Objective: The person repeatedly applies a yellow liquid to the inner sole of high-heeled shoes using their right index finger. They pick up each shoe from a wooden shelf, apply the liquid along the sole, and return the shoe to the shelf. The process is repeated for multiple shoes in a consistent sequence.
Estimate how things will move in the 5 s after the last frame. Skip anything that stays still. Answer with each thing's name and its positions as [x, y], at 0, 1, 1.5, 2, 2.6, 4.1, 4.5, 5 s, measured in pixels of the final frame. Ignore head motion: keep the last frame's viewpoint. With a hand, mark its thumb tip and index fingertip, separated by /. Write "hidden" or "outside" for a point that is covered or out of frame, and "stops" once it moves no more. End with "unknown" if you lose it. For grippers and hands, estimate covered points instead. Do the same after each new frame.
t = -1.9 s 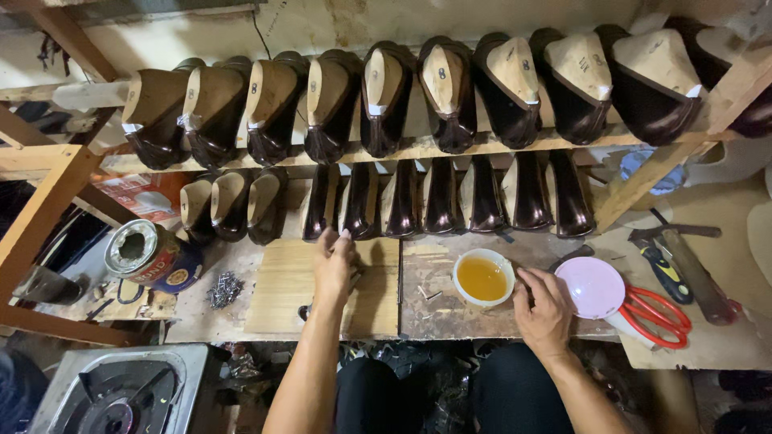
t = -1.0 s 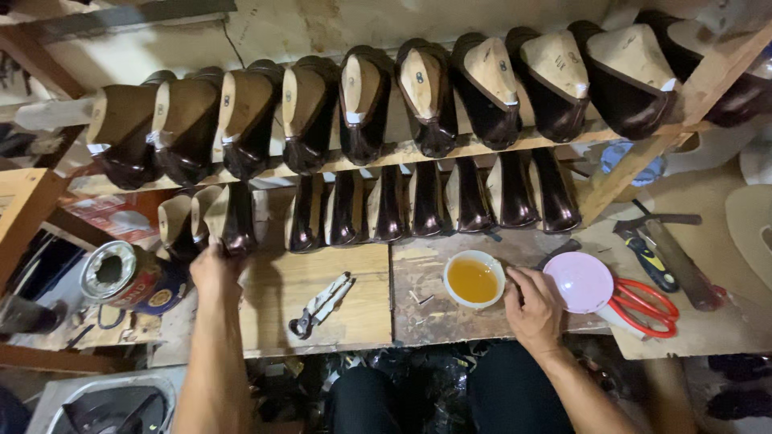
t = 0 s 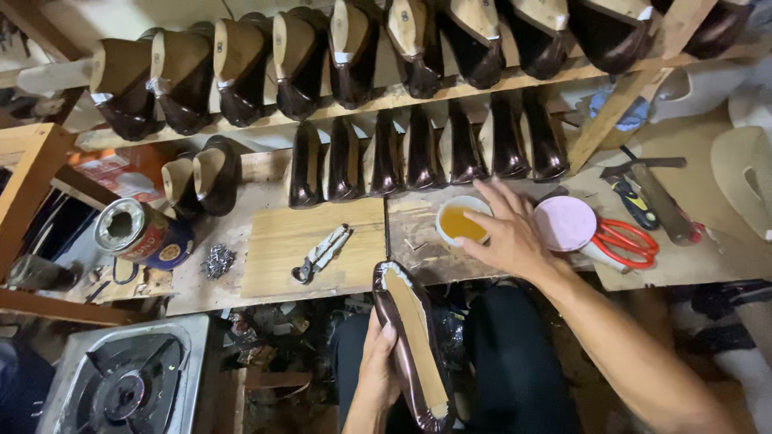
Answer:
glossy dark brown shoe on wooden last: [413, 346] [423, 321] [423, 317] [423, 353] [420, 356] [419, 348] stops
left hand: [391, 328]/[394, 297] [395, 289]/[403, 256] [395, 288]/[397, 255] [405, 315]/[416, 279] [407, 324]/[411, 284] [404, 330]/[404, 280] [406, 334]/[405, 282] [415, 343]/[407, 286]
right hand: [460, 242]/[467, 212] [434, 328]/[412, 302] [431, 390]/[412, 370] [441, 341]/[421, 327] [433, 332]/[416, 324] [423, 299]/[406, 268] [427, 321]/[408, 306] [432, 302]/[414, 280]

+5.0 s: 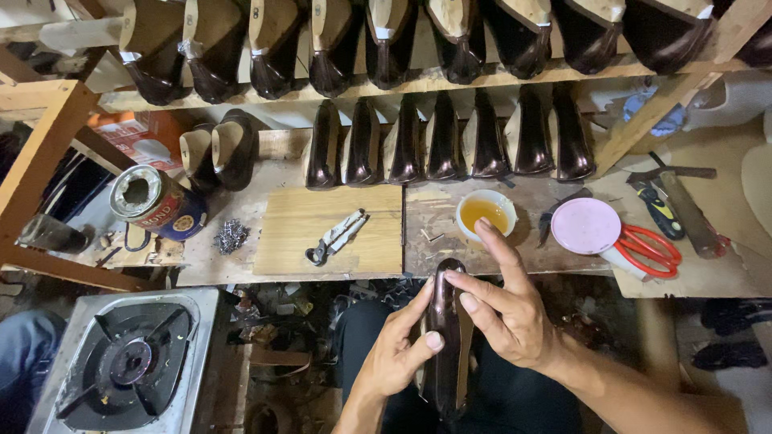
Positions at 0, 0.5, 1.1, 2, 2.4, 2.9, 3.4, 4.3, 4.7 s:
glossy dark brown shoe on wooden last: [445, 340] [412, 312] [415, 351] [442, 312] [441, 311] [443, 311] [445, 315] [428, 304] [428, 300]
left hand: [442, 339]/[434, 280] [370, 312]/[371, 265] [358, 333]/[411, 303] [407, 303]/[428, 271] [412, 298]/[427, 269] [413, 293]/[433, 269] [415, 292]/[441, 277] [405, 289]/[414, 263] [406, 298]/[411, 262]
right hand: [466, 299]/[449, 275] [464, 322]/[446, 285] [472, 246]/[480, 219] [441, 377]/[421, 349] [447, 380]/[428, 366] [441, 387]/[423, 367] [439, 392]/[419, 371] [447, 394]/[425, 373] [446, 382]/[426, 362]

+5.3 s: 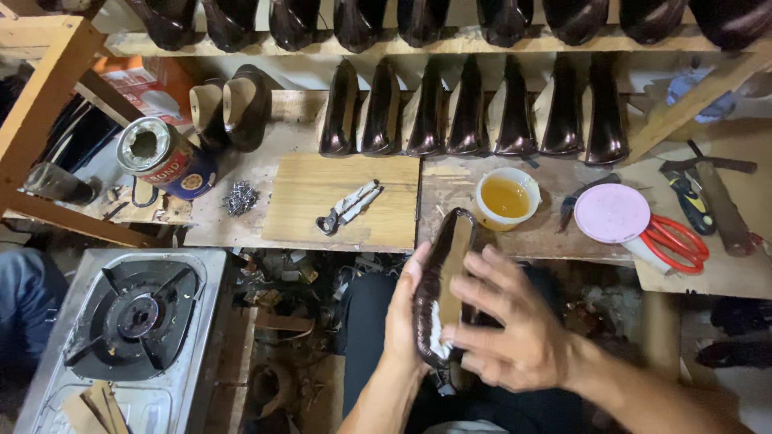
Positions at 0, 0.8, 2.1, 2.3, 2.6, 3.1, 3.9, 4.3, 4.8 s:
glossy dark brown shoe on wooden last: [446, 287] [439, 290] [446, 317] [464, 322] [461, 314] [450, 310] [464, 333] [456, 339] [427, 341]
left hand: [409, 265]/[432, 241] [397, 266]/[434, 253] [405, 305]/[421, 267] [428, 308]/[442, 270] [427, 298]/[440, 263] [422, 296]/[429, 260] [435, 327]/[446, 284] [430, 337]/[444, 294] [391, 332]/[419, 284]
right hand: [465, 353]/[453, 327] [458, 369]/[443, 340] [512, 276]/[490, 268] [479, 320]/[466, 270] [473, 357]/[449, 322] [458, 401]/[435, 383] [484, 315]/[469, 302] [488, 287]/[479, 269] [512, 236]/[515, 219]

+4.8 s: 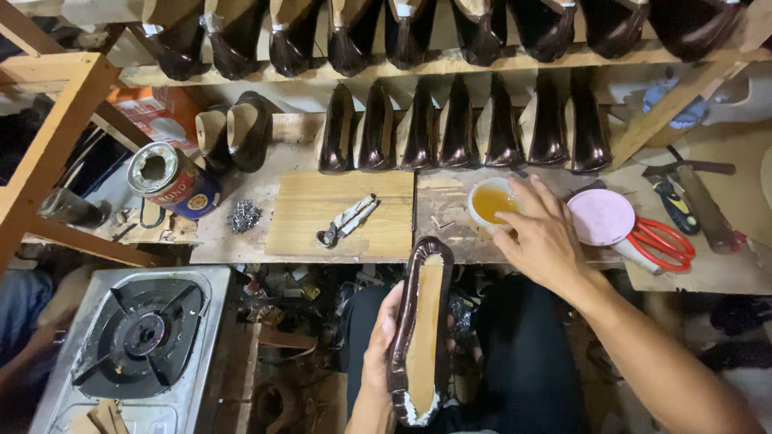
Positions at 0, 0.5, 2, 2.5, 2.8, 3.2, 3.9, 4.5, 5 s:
glossy dark brown shoe on wooden last: [422, 332] [426, 330] [436, 338] [411, 309] [434, 327] [445, 329] [442, 291] [453, 301] [457, 307]
left hand: [388, 322]/[414, 281] [392, 324]/[414, 284] [401, 330]/[425, 292] [379, 322]/[374, 261] [349, 313]/[438, 305] [409, 331]/[437, 298] [414, 299]/[418, 264] [429, 297]/[442, 270] [433, 297]/[452, 275]
right hand: [499, 234]/[501, 219] [489, 252]/[479, 239] [467, 279]/[454, 255] [467, 357]/[445, 293] [509, 292]/[493, 233] [483, 233]/[496, 204] [445, 360]/[428, 333] [452, 377]/[430, 352] [455, 386]/[436, 363]

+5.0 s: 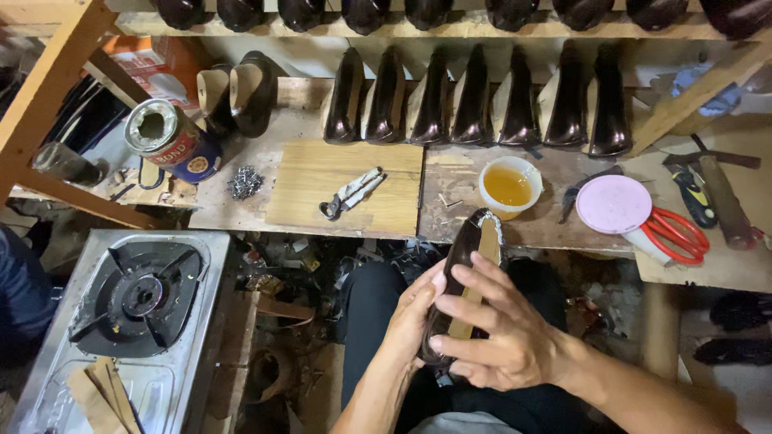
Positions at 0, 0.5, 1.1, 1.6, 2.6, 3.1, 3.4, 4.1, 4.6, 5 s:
glossy dark brown shoe on wooden last: [463, 289] [457, 287] [430, 316] [440, 312] [439, 313] [437, 290] [435, 267] [293, 131] [302, 87] [308, 91]
left hand: [440, 278]/[459, 256] [431, 283]/[447, 252] [389, 332]/[425, 281] [405, 324]/[434, 277] [408, 329]/[421, 278] [401, 285]/[412, 258] [381, 295]/[416, 269] [271, 142]/[273, 126] [284, 49]/[291, 48] [290, 57]/[290, 61]
right hand: [458, 370]/[440, 346] [464, 347]/[448, 320] [501, 223]/[516, 200] [504, 271]/[466, 260] [466, 272]/[464, 236] [522, 214]/[475, 193] [537, 191]/[497, 170] [579, 148]/[583, 128] [559, 138]/[562, 124] [554, 144]/[561, 129]

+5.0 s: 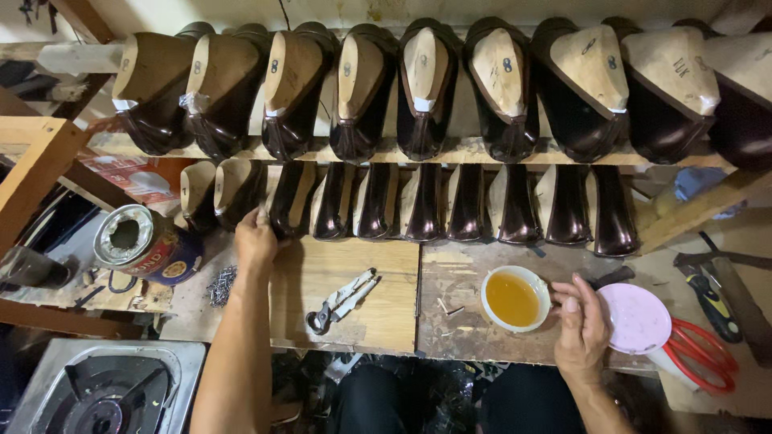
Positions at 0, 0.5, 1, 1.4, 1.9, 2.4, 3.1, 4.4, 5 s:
glossy dark brown shoe on wooden last: [239, 192] [243, 192] [222, 205] [282, 335] [400, 420] outside outside outside outside
left hand: [266, 195]/[268, 193] [240, 178]/[211, 164] [210, 207]/[230, 213] [305, 342]/[326, 325] outside outside outside outside outside/[434, 428]
right hand: [570, 299]/[574, 274] [563, 297]/[570, 274] [561, 310]/[569, 288] [569, 322]/[577, 297] [569, 373]/[572, 342] [530, 395]/[542, 372] outside outside [513, 384]/[524, 358]

